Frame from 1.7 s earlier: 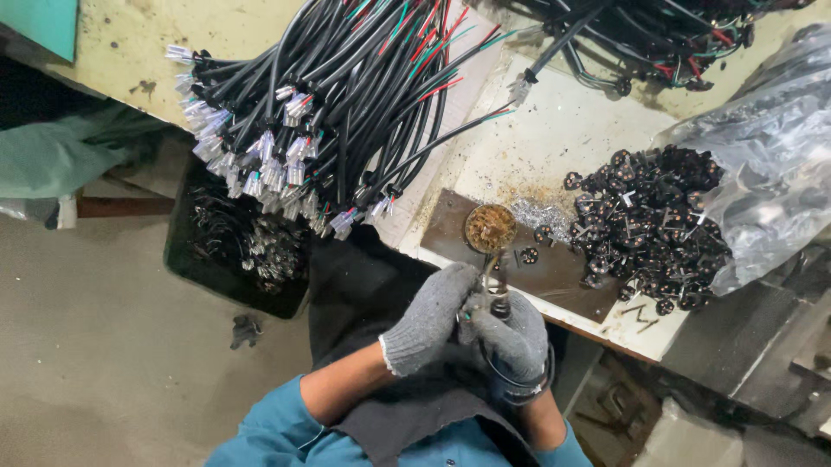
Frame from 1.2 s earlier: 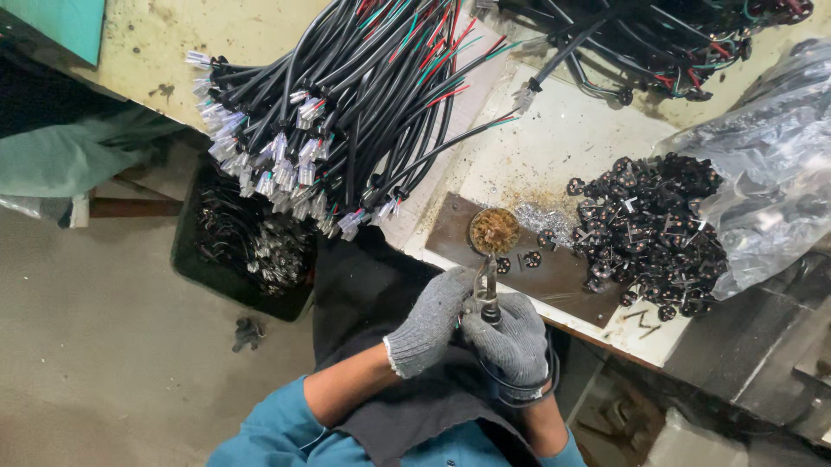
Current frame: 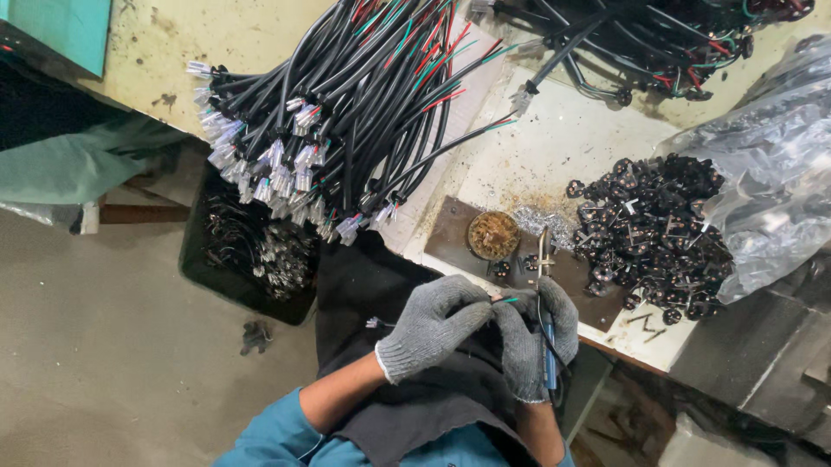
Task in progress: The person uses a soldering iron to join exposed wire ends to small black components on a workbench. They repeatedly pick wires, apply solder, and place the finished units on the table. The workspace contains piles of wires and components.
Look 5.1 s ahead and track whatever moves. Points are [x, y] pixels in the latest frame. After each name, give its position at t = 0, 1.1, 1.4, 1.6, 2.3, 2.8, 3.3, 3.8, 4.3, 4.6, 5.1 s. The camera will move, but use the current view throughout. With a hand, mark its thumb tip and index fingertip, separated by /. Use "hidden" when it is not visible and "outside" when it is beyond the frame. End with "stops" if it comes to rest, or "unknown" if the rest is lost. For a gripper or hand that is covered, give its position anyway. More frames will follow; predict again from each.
blue-handled soldering iron: [545, 311] [531, 300] [536, 316] [562, 351] [532, 354] [550, 349] [548, 350] [546, 349] [552, 348] [548, 346] [534, 352]
black cable with clear connector: [441, 315] [419, 285] [413, 305] [426, 299] stops
left hand: [484, 311]/[483, 305] [468, 265]/[462, 264] [461, 283]/[456, 279] [476, 290]/[470, 284] [486, 296]/[477, 287] stops
right hand: [502, 310]/[542, 286] [504, 294]/[514, 284] [544, 296]/[530, 293] [553, 334]/[554, 318] [523, 336]/[527, 325] [540, 334]/[540, 322] [538, 336]/[538, 323] [533, 335]/[536, 322] [539, 339]/[539, 324] [540, 338]/[541, 321] [519, 339]/[522, 330]

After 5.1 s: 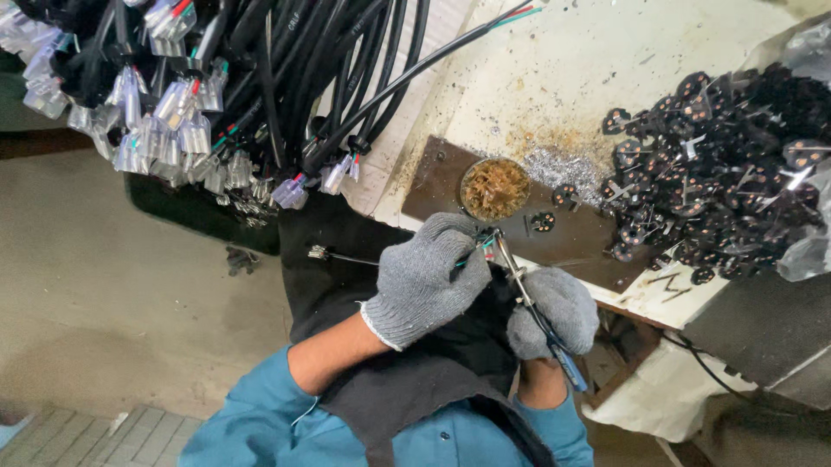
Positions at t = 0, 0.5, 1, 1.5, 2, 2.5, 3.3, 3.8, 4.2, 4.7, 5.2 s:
blue-handled soldering iron: [536, 314] [526, 315] [678, 350] [568, 253] [534, 267] [586, 298] [550, 269] [578, 284] [561, 301] [560, 289] [567, 274]
black cable with clear connector: [408, 263] [409, 263] [406, 261] [381, 262] [378, 249] [379, 255] [392, 253] [398, 258] [415, 279] [423, 283] [406, 272]
small round black component: [490, 236] [490, 236] [490, 237] [465, 231] [459, 218] [465, 231] [480, 237] [485, 240] [484, 262] [494, 276] [489, 267]
small round black component: [543, 222] [543, 222] [543, 222] [541, 224] [497, 242] hidden hidden [565, 222] stops
left hand: [486, 257]/[472, 246] [485, 254]/[473, 246] [484, 252]/[471, 244] [461, 244]/[446, 240] [453, 232]/[439, 227] [458, 246]/[444, 239] [473, 256]/[459, 248] [472, 269]/[468, 240] [473, 292]/[473, 271] [486, 305]/[485, 285] [474, 281]/[470, 264]
right hand: [520, 298]/[524, 287] [528, 295]/[528, 285] [603, 286]/[629, 298] [539, 234]/[569, 230] [503, 244]/[531, 232] [547, 265]/[540, 270] [510, 255]/[511, 246] [536, 274]/[540, 262] [508, 287]/[535, 294] [500, 287]/[551, 275] [510, 259]/[567, 248]

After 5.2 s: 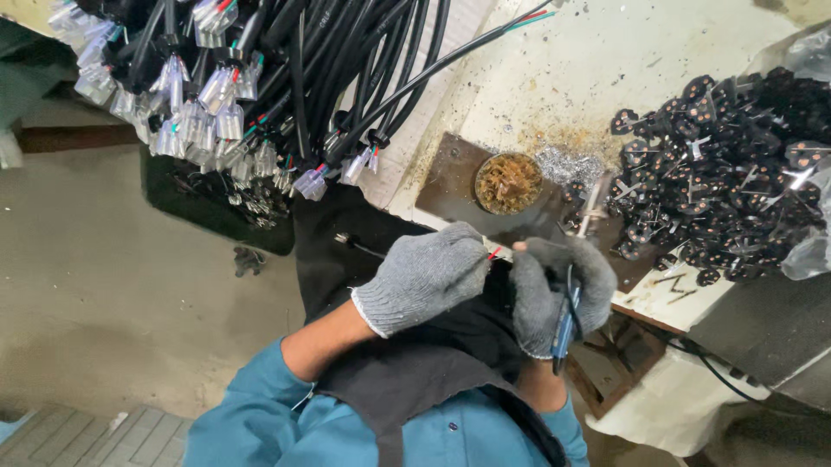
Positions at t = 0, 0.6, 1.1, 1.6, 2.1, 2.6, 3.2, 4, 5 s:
blue-handled soldering iron: [575, 272] [559, 273] [585, 277] [532, 279] [531, 261] [544, 262] [548, 307] stops
black cable with clear connector: [418, 266] [424, 267] [408, 235] [428, 261] [422, 254] stops
small round black component: [500, 260] [495, 251] [495, 258] [495, 264] [487, 240] [488, 225] [491, 226] [492, 225] hidden
left hand: [484, 276]/[480, 260] [483, 282]/[483, 259] [482, 221]/[461, 216] [474, 252]/[467, 237] [479, 242]/[479, 226] [486, 250]/[472, 238] [492, 254]/[474, 241] [495, 243]/[476, 232] [501, 251]/[482, 235]
right hand: [519, 257]/[575, 247] [502, 266]/[553, 243] [543, 248]/[562, 253] [476, 255]/[498, 245] [492, 249]/[531, 238] [517, 258]/[536, 252] [536, 295]/[537, 283] [530, 290]/[531, 285] [534, 284]/[537, 279]

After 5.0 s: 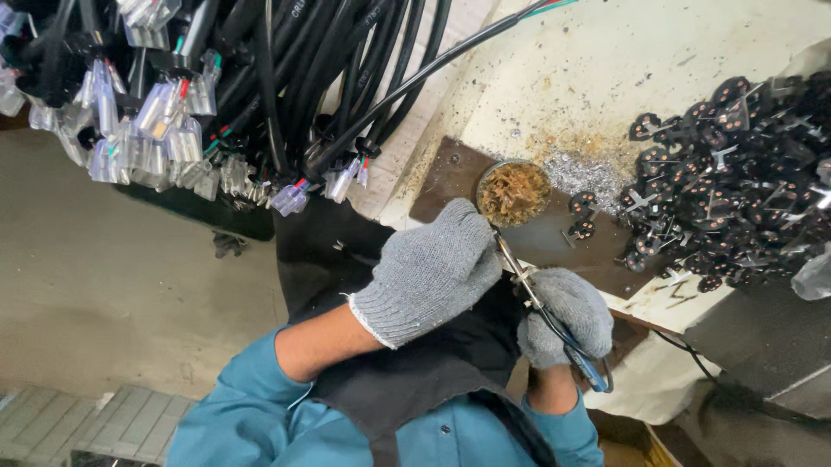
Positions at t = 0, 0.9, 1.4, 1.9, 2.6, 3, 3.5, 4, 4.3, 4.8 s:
blue-handled soldering iron: [547, 311] [578, 294] [631, 297] [527, 267] [592, 291] [554, 268] [551, 256] [548, 262] [591, 285] [553, 321]
black cable with clear connector: [418, 262] [415, 263] [414, 254] [396, 245] [392, 243] [394, 242] [354, 306] hidden hidden hidden
black cable with clear connector: [412, 80] [412, 80] [412, 80] [412, 80] [412, 80] [412, 80] [412, 80] [414, 57] [415, 44] [433, 345]
small round black component: hidden [492, 233] [494, 227] [461, 218] [466, 216] [468, 217] [416, 268] hidden hidden hidden
small round black component: [582, 228] [582, 228] [582, 228] [523, 235] [516, 233] stops
left hand: [500, 258]/[479, 242] [492, 249]/[476, 237] [498, 240]/[483, 227] [461, 233]/[440, 228] [463, 234]/[445, 225] [466, 231]/[447, 220] [402, 281]/[414, 254] unknown
right hand: [533, 289]/[535, 282] [576, 291]/[554, 268] [604, 264]/[583, 245] [511, 261]/[543, 251] [588, 248]/[611, 240] [550, 239]/[567, 228] [535, 235]/[548, 222] [546, 242]/[560, 224] [574, 277]/[584, 270] [523, 297]/[557, 279]

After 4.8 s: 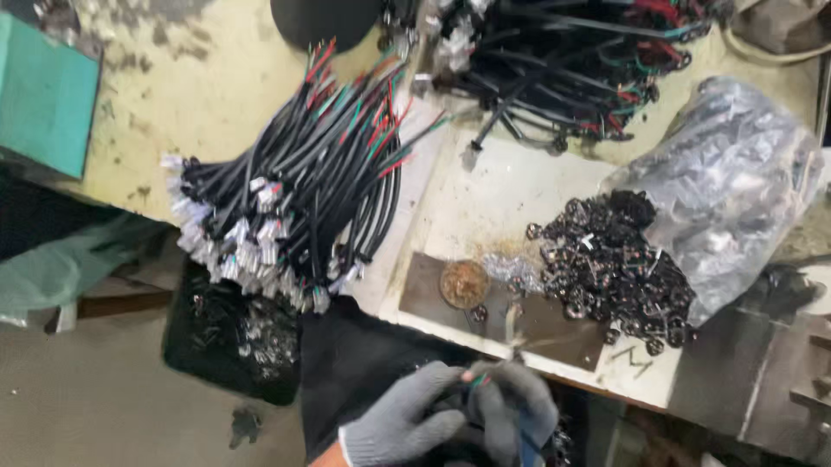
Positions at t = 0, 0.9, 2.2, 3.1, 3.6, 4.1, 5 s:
blue-handled soldering iron: [522, 389] [503, 381] [532, 392] [530, 372] [534, 401] [527, 414] [552, 394]
black cable with clear connector: [422, 409] [406, 396] [424, 399] [407, 362] [407, 355] [407, 353] [406, 348]
left hand: [455, 393]/[466, 363] [442, 389]/[447, 375] [461, 391]/[454, 383] [452, 347]/[441, 335] [460, 355]/[447, 342] [463, 355]/[451, 341] [465, 360]/[450, 345]
right hand: [495, 373]/[514, 351] [473, 384]/[484, 366] [487, 389]/[536, 355] [527, 355]/[534, 339] [516, 391]/[519, 372] [510, 392]/[512, 381] [520, 378]/[529, 375]

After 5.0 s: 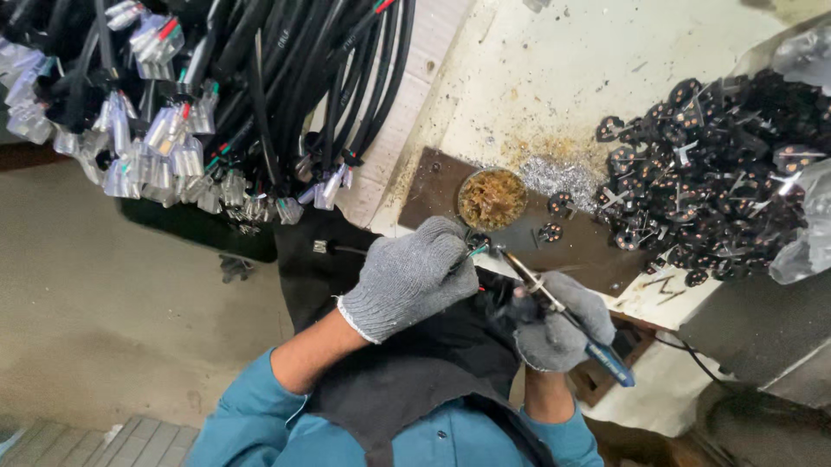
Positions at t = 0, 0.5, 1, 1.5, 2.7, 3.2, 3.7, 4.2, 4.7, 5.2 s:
blue-handled soldering iron: [566, 315] [534, 322] [538, 315] [590, 306] [554, 312] [634, 299] [562, 269] [619, 346] [505, 280] [555, 291]
black cable with clear connector: [403, 257] [404, 257] [404, 253] [401, 253] [401, 254] [400, 255] [379, 255] [401, 259] [399, 255] [409, 266]
small round black component: [478, 243] [478, 243] [478, 243] [480, 253] [477, 251] [481, 254] [446, 249] [479, 254] stops
left hand: [474, 275]/[458, 258] [474, 276]/[457, 260] [469, 270]/[455, 258] [473, 260]/[457, 256] [476, 261]/[458, 256] [474, 259]/[461, 251] [448, 253]/[427, 251] [476, 264]/[457, 260] [474, 274]/[456, 263] [463, 290]/[465, 262]
right hand: [533, 294]/[543, 290] [509, 297]/[519, 289] [513, 295]/[511, 288] [594, 289]/[579, 278] [548, 288]/[547, 280] [624, 285]/[623, 258] [524, 246]/[562, 240] [583, 304]/[583, 298] [492, 270]/[499, 257] [533, 289]/[526, 274]

